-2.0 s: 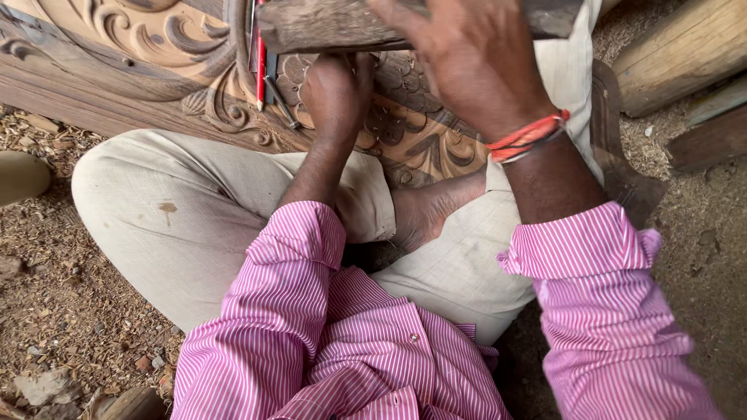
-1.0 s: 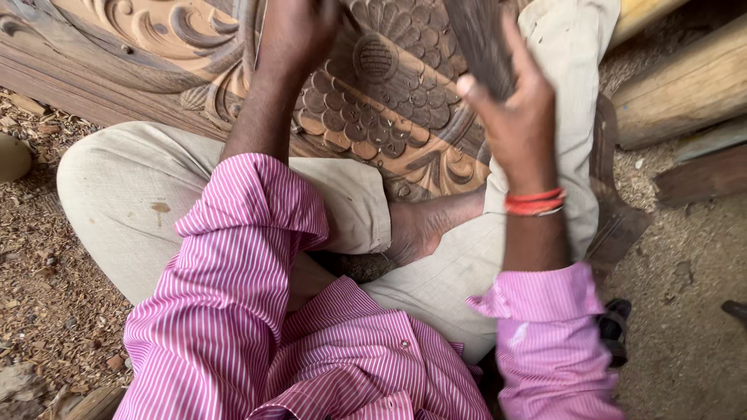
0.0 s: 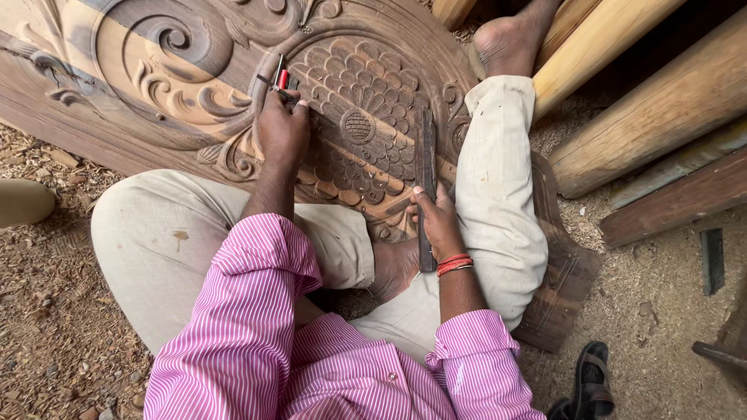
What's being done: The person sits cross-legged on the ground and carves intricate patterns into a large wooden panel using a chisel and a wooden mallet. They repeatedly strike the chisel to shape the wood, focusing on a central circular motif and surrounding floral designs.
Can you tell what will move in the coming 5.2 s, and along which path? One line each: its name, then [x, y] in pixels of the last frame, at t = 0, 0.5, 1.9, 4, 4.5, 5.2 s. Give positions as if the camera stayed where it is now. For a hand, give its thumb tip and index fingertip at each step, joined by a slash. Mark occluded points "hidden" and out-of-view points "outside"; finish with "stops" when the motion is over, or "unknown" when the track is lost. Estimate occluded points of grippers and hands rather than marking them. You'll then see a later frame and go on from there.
dark wooden mallet stick: [426, 187] [426, 184] [427, 179] hidden hidden [396, 62]
thin metal carving chisel: [292, 96] [296, 98] [309, 94] [327, 78] [334, 81] [343, 80]
left hand: [302, 104]/[292, 97] [306, 102]/[296, 96] [317, 99]/[304, 93] [333, 87]/[319, 74] [340, 87]/[329, 78] [343, 87]/[335, 75]

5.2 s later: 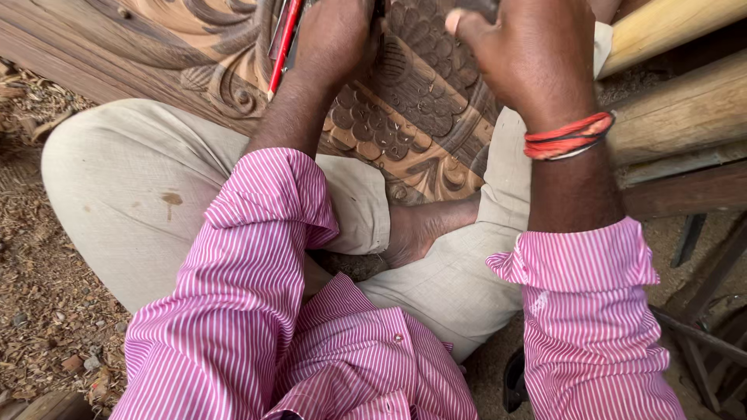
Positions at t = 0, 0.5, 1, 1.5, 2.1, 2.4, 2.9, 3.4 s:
dark wooden mallet stick: [479, 7] [456, 21] [494, 32] [499, 71] [447, 160] [443, 160] [446, 154] [446, 149]
thin metal carving chisel: [379, 9] [377, 21] [374, 33] [371, 46] [325, 58] [319, 47] [307, 19] [312, 27]
right hand: [450, 22]/[485, 20] [453, 48]/[480, 4] [464, 66]/outside [466, 132]/[524, 82] [430, 171]/[446, 143] [426, 169]/[446, 141] [427, 168]/[457, 144] [425, 166]/[457, 141]

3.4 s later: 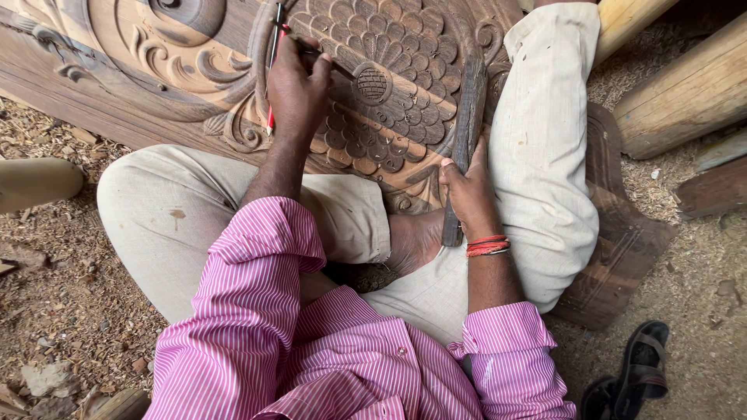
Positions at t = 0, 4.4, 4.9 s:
dark wooden mallet stick: [465, 142] [456, 18] [438, 30]
right hand: [444, 162]/[478, 132] [436, 38]/[460, 12] [444, 56]/outside

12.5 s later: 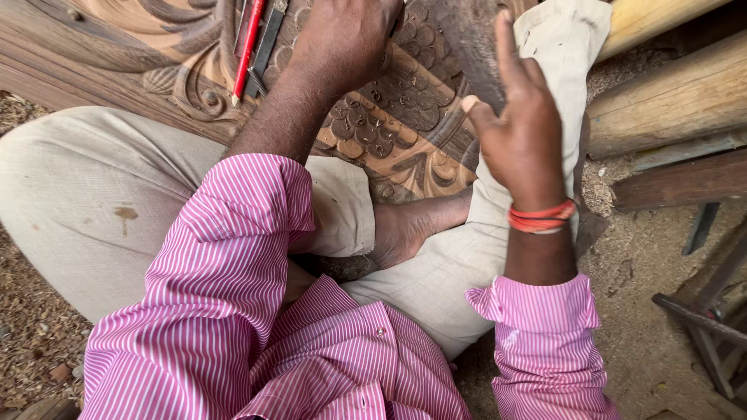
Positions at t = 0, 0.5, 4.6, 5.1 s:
dark wooden mallet stick: [479, 49] [482, 56] hidden outside
thin metal carving chisel: [397, 23] [402, 9] outside outside
left hand: [379, 25]/[386, 7] [378, 30]/[384, 8] [368, 7]/outside [368, 12]/outside
right hand: [475, 98]/[520, 13] [479, 122]/[529, 37] unknown

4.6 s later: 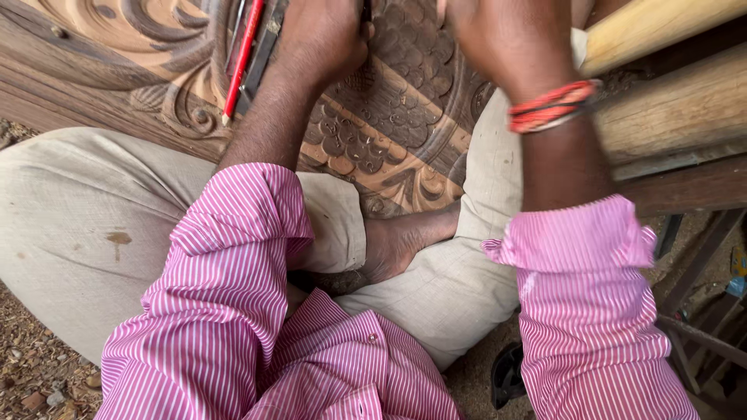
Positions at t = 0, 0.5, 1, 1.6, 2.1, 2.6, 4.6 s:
dark wooden mallet stick: hidden [480, 13] [492, 15] [506, 18] [465, 19] [470, 42] outside
thin metal carving chisel: [366, 14] [372, 21] [379, 19] [382, 17] [382, 17] [363, 40] outside
left hand: [367, 28]/[357, 6] [366, 33]/[361, 8] [366, 37]/[370, 9] [370, 38]/outside [360, 45]/[367, 6] [362, 41]/[358, 20] [355, 18]/outside

